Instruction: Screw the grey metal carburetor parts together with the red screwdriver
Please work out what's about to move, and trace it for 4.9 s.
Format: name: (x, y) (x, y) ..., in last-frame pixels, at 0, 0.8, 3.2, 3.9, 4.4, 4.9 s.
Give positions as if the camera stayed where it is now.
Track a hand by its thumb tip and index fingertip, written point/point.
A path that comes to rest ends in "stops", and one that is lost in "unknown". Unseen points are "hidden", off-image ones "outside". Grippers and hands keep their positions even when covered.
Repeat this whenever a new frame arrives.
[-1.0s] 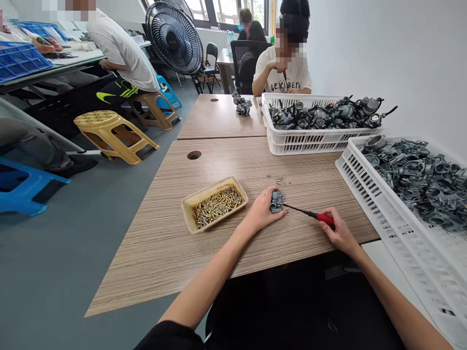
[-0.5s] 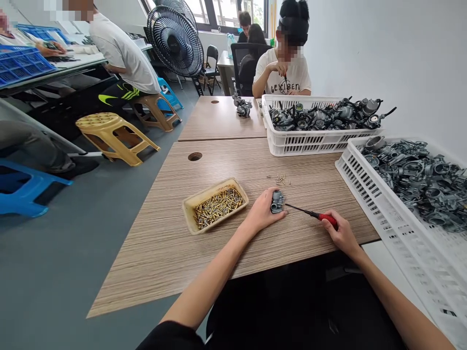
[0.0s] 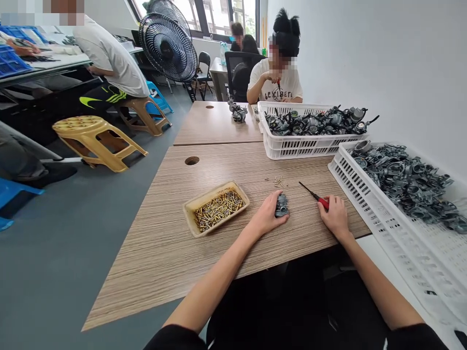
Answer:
grey metal carburetor part: (282, 205) (291, 207) hidden hidden hidden hidden
left hand: (287, 216)/(285, 191) (280, 214)/(286, 203) (281, 215)/(288, 212) stops
right hand: (321, 202)/(324, 200) (285, 207)/(288, 200) unknown

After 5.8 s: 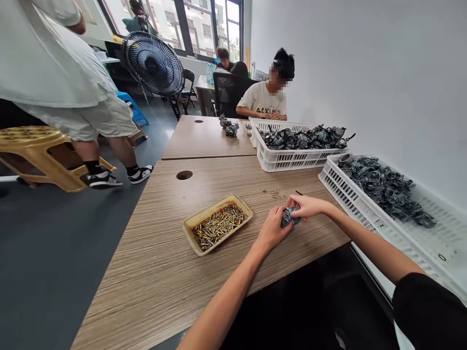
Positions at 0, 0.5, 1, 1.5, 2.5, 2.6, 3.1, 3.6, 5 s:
red-handled screwdriver: (301, 194) (301, 194) (301, 194) (301, 194) (301, 194) (301, 194) (301, 194) (301, 194) (316, 204)
grey metal carburetor part: (290, 216) (290, 217) (285, 217) (285, 216) (282, 216) (282, 216) (280, 216) (281, 216) (282, 209)
small brass screw: hidden hidden hidden hidden (293, 203) (289, 211) (284, 215) hidden hidden
left hand: (291, 223)/(290, 210) (290, 221)/(289, 207) (287, 213)/(285, 207) (284, 209)/(285, 208) (282, 205)/(279, 211) (282, 204)/(279, 212) (281, 204)/(278, 216) (281, 204)/(277, 216) (284, 214)/(281, 200)
right hand: (292, 217)/(289, 208) (291, 200)/(293, 199) (280, 195)/(278, 194) (281, 196)/(279, 197) (293, 205)/(292, 204) (291, 213)/(289, 213) (285, 216)/(282, 218) (286, 220)/(282, 221) (319, 210)/(319, 209)

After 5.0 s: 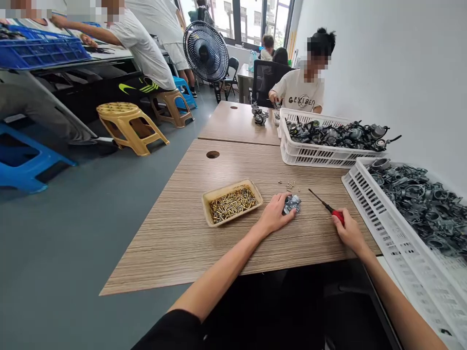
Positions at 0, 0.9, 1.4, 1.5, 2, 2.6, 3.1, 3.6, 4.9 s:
red-handled screwdriver: (330, 208) (325, 234) (323, 233) (323, 233) (321, 228) (325, 221) (324, 221) stops
right hand: (333, 215)/(333, 214) (329, 243)/(324, 235) (327, 243)/(323, 234) (328, 242)/(324, 233) (325, 236)/(322, 229) (327, 224)/(324, 227) (327, 225)/(327, 230) (326, 226)/(326, 230) (324, 230)/(325, 230)

